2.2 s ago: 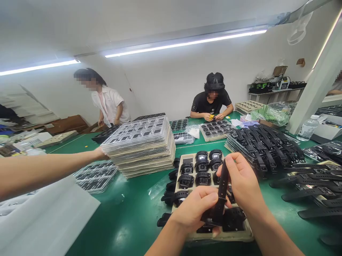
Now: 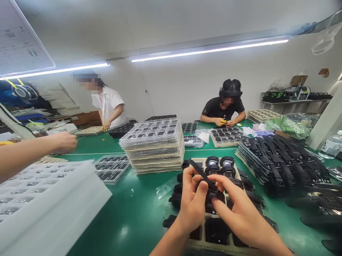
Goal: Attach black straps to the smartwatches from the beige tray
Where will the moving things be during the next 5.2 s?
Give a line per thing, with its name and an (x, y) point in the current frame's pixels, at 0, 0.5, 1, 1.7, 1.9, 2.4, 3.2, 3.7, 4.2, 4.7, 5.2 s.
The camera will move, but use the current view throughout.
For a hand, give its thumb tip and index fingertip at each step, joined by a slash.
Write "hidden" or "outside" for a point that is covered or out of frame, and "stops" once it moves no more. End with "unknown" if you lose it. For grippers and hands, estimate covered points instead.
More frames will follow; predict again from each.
black smartwatch with strap: (213, 194) (225, 205) (226, 195) (226, 193) (222, 186) (232, 197) (225, 189) (218, 189) (219, 187) (224, 189) (218, 187)
left hand: (203, 183)/(201, 174) (236, 213)/(229, 192) (233, 204)/(222, 181) (229, 198)/(227, 187) (233, 204)/(230, 189) (234, 209)/(230, 189) (225, 197)/(215, 174) (220, 191)/(217, 179) (220, 190)/(217, 179) (224, 191)/(219, 178) (216, 184)/(218, 175)

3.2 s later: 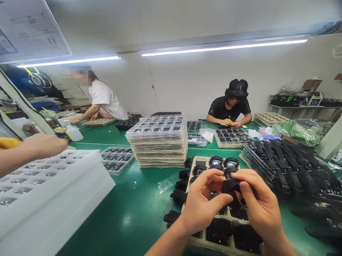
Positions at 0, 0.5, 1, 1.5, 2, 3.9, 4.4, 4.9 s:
black smartwatch with strap: (233, 190) (226, 188) (228, 184) (230, 186) (225, 185) (236, 218) (227, 216) (215, 204)
left hand: (232, 197)/(223, 173) (227, 191)/(225, 179) (228, 189)/(224, 179) (232, 191)/(226, 178) (223, 184)/(226, 175) (235, 211)/(230, 202) (233, 209)/(229, 207) (225, 207)/(228, 200)
right hand: (240, 183)/(231, 178) (236, 190)/(226, 184) (232, 188)/(228, 185) (236, 184)/(233, 178) (231, 182)/(225, 175) unknown

